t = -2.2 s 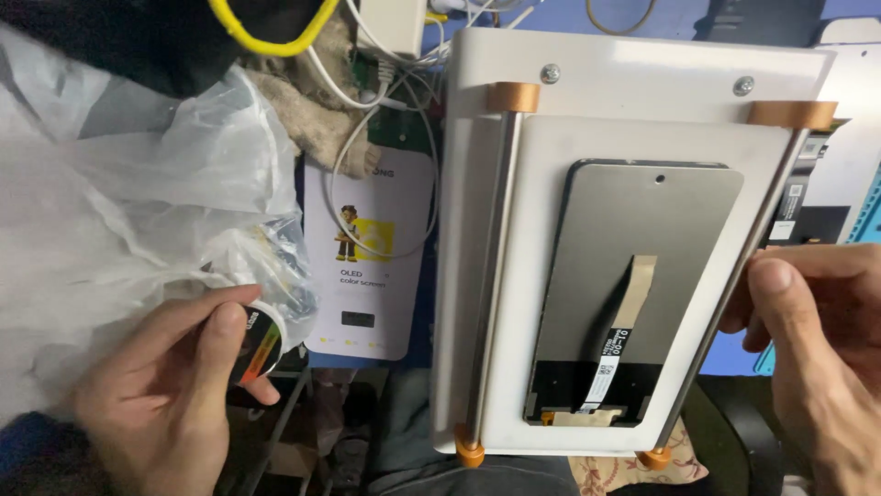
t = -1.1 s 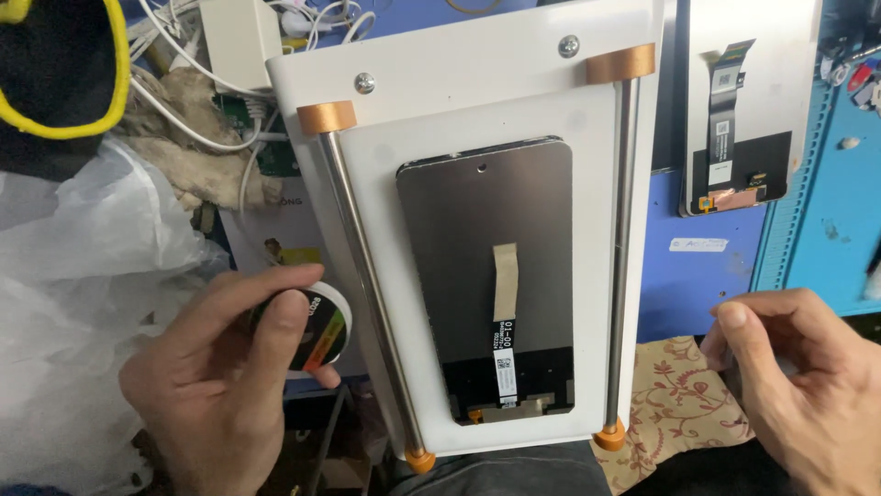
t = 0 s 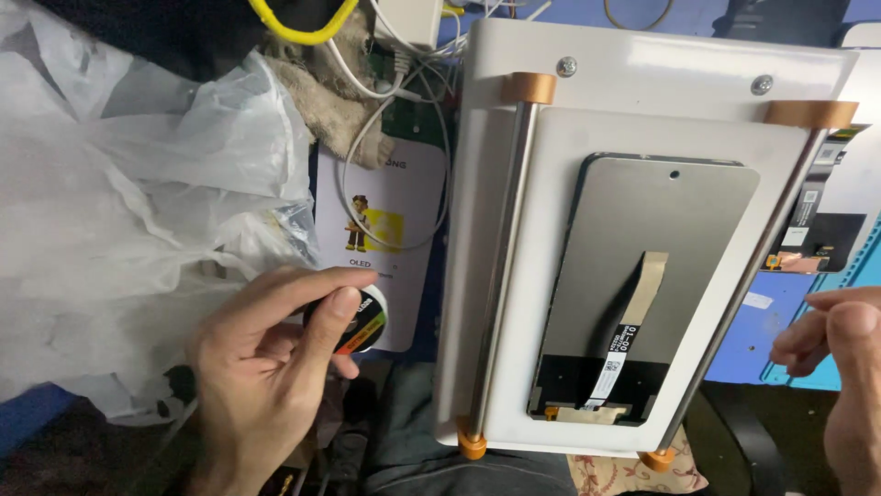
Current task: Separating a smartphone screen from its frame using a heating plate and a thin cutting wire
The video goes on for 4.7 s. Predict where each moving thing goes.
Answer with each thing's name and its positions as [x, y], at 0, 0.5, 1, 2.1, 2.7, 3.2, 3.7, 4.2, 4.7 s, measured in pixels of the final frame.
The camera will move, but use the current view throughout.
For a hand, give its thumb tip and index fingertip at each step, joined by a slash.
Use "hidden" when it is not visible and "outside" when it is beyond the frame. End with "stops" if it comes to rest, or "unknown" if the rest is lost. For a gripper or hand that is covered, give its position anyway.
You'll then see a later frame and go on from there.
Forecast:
cutting wire spool with black rainbow-striped label: [348, 318] [276, 329] [270, 334] [453, 297] [410, 303] [307, 347] [273, 353] [292, 339] [441, 314]
left hand: [350, 293]/[367, 276] [271, 301]/[284, 280] [260, 292]/[274, 278] [470, 269]/[481, 247] [421, 270]/[443, 260] [310, 315]/[334, 302] [267, 321]/[286, 306] [285, 298]/[299, 285] [456, 280]/[470, 265]
right hand: [847, 307]/[812, 302] [802, 257]/[789, 262] [778, 274]/[760, 287] [797, 357]/[781, 373] [856, 332]/[823, 341] [826, 283]/[796, 283] [792, 278]/[774, 284] [775, 312]/[754, 333] [772, 377]/[759, 394]

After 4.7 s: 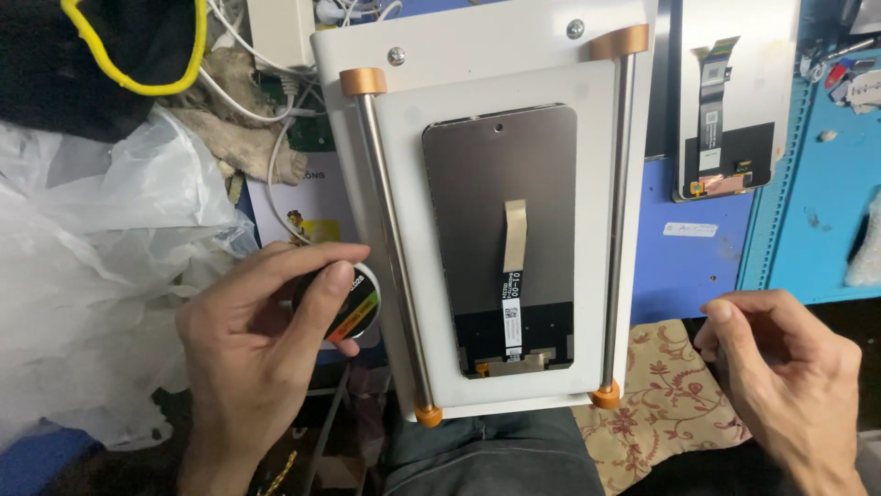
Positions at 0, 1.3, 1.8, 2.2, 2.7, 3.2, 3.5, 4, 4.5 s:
cutting wire spool with black rainbow-striped label: [339, 302] [235, 371] [204, 370] [200, 355] [317, 324] [347, 305] [316, 320] [245, 388] [223, 399]
left hand: [343, 269]/[362, 254] [229, 342]/[256, 326] [184, 336]/[207, 327] [177, 303]/[197, 299] [309, 284]/[326, 276] [351, 270]/[376, 260] [317, 287]/[347, 275] [239, 359]/[267, 345] [209, 366]/[231, 356]
right hand: [718, 304]/[711, 323] [660, 198]/[674, 207] [656, 219]/[658, 233] [652, 241]/[644, 248] [710, 309]/[700, 324] [746, 298]/[735, 311] [790, 269]/[765, 278] [748, 198]/[735, 245] [656, 224]/[664, 242]

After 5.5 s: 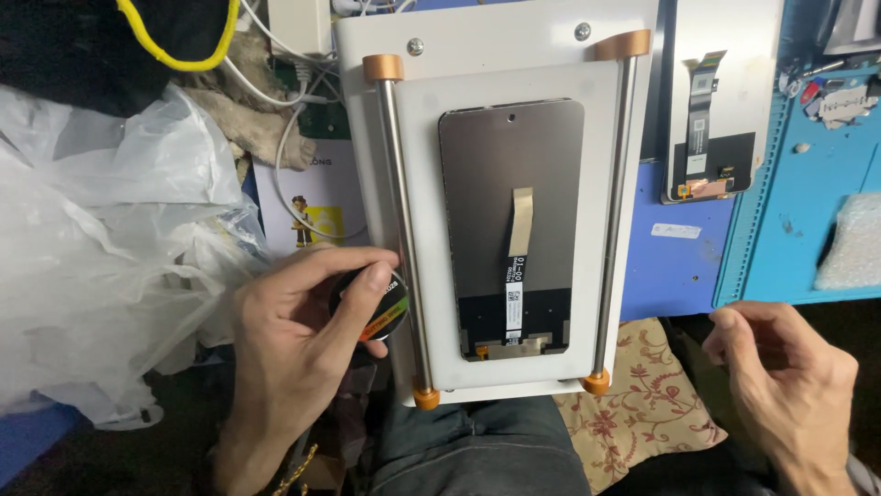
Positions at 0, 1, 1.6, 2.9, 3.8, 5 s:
cutting wire spool with black rainbow-striped label: [370, 303] [249, 391] [205, 388] [365, 312] [242, 382] [358, 326]
left hand: [379, 271]/[396, 260] [247, 362]/[270, 350] [191, 348]/[214, 344] [372, 274]/[391, 275] [238, 354]/[253, 342] [364, 292]/[381, 288]
right hand: [727, 311]/[720, 323] [682, 226]/[680, 263] [645, 247]/[644, 259] [755, 309]/[749, 323] [649, 239]/[662, 248] [693, 336]/[691, 350]

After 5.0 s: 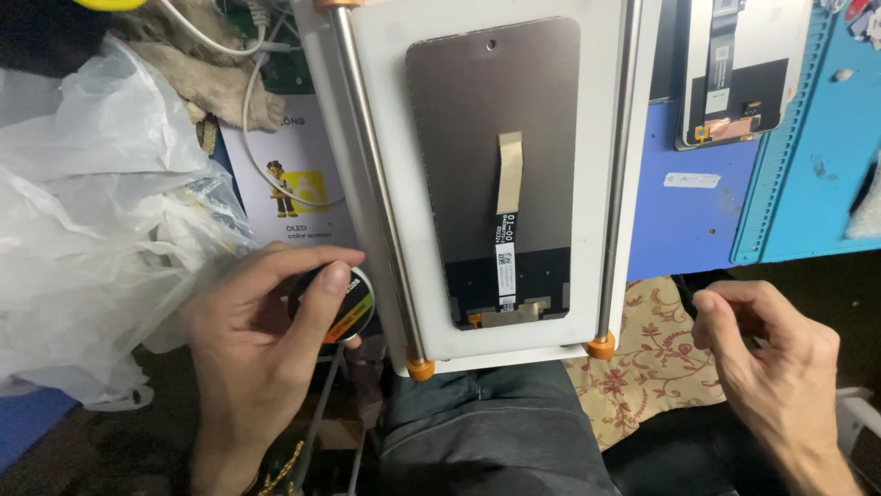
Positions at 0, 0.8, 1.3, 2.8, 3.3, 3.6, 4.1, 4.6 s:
cutting wire spool with black rainbow-striped label: [333, 302] [301, 335] [231, 383] [348, 316] [338, 311] [321, 340] [261, 384] [231, 392]
left hand: [338, 266]/[357, 260] [301, 300]/[328, 297] [224, 355]/[242, 342] [360, 279]/[376, 278] [344, 276]/[368, 275] [321, 306]/[346, 302] [253, 355]/[277, 344] [213, 356]/[229, 349]
right hand: [705, 297]/[703, 311] [787, 243]/[757, 278] [641, 213]/[646, 227] [730, 299]/[733, 309] [765, 299]/[732, 353] [781, 282]/[752, 319] [637, 241]/[644, 259] [628, 245]/[633, 254]

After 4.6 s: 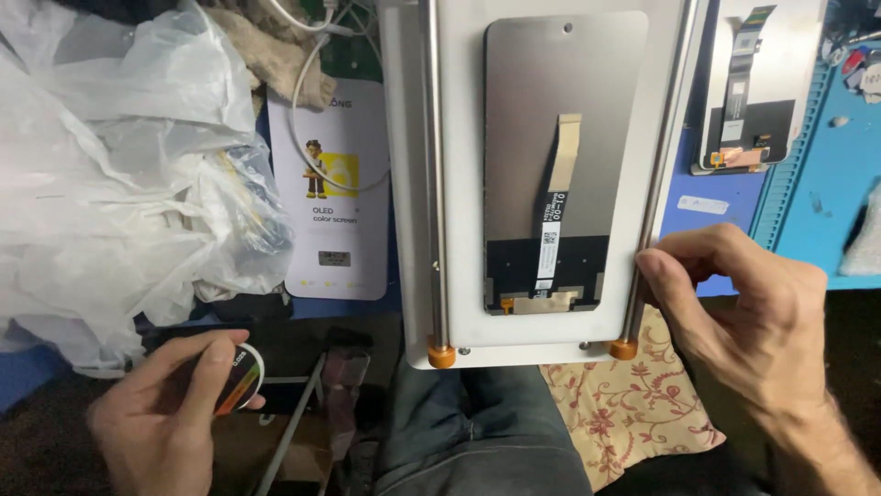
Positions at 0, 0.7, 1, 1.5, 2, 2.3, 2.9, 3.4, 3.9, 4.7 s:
cutting wire spool with black rainbow-striped label: [231, 378] [342, 338] [387, 309] [367, 308] [290, 358] [252, 379] [266, 360] [376, 313] [363, 319] [254, 379]
left hand: [219, 337]/[235, 333] [350, 298]/[367, 300] [402, 274]/[413, 277] [379, 275]/[396, 275] [293, 327]/[314, 327] [254, 348]/[271, 344] [269, 319]/[285, 321] [390, 279]/[403, 283] [378, 287]/[393, 289] [256, 348]/[275, 347]
right hand: [655, 254]/[658, 264] [701, 314]/[700, 335] [717, 329]/[717, 338] [801, 327]/[776, 365] [754, 259]/[738, 289] [659, 268]/[659, 274] [672, 307]/[669, 325] [705, 340]/[705, 350] [773, 331]/[753, 362] [663, 268]/[666, 278]

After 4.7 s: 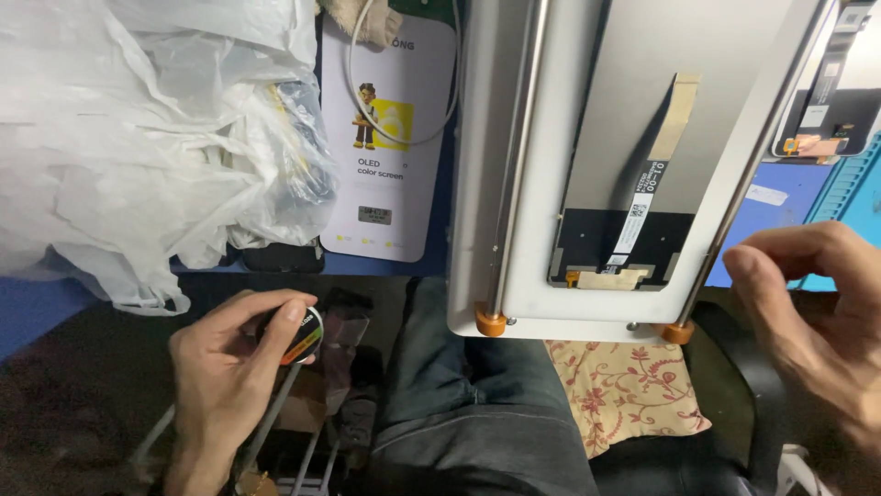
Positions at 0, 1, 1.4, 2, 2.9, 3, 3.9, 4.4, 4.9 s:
cutting wire spool with black rainbow-striped label: [292, 333] [417, 305] [452, 297] [408, 299] [259, 332] [253, 339] [391, 311] [453, 289] [367, 309]
left hand: [296, 302]/[313, 303] [435, 270]/[446, 275] [473, 262]/[481, 267] [423, 267]/[437, 271] [252, 298]/[267, 296] [248, 303]/[264, 299] [402, 268]/[415, 273] [478, 254]/[479, 259] [380, 273]/[391, 279]
right hand: [737, 256]/[736, 267] [740, 325]/[732, 340] [764, 336]/[761, 344] [839, 315]/[807, 339] [708, 264]/[720, 272] [707, 264]/[722, 274] [763, 314]/[771, 328] [815, 332]/[803, 351] [853, 324]/[800, 359]

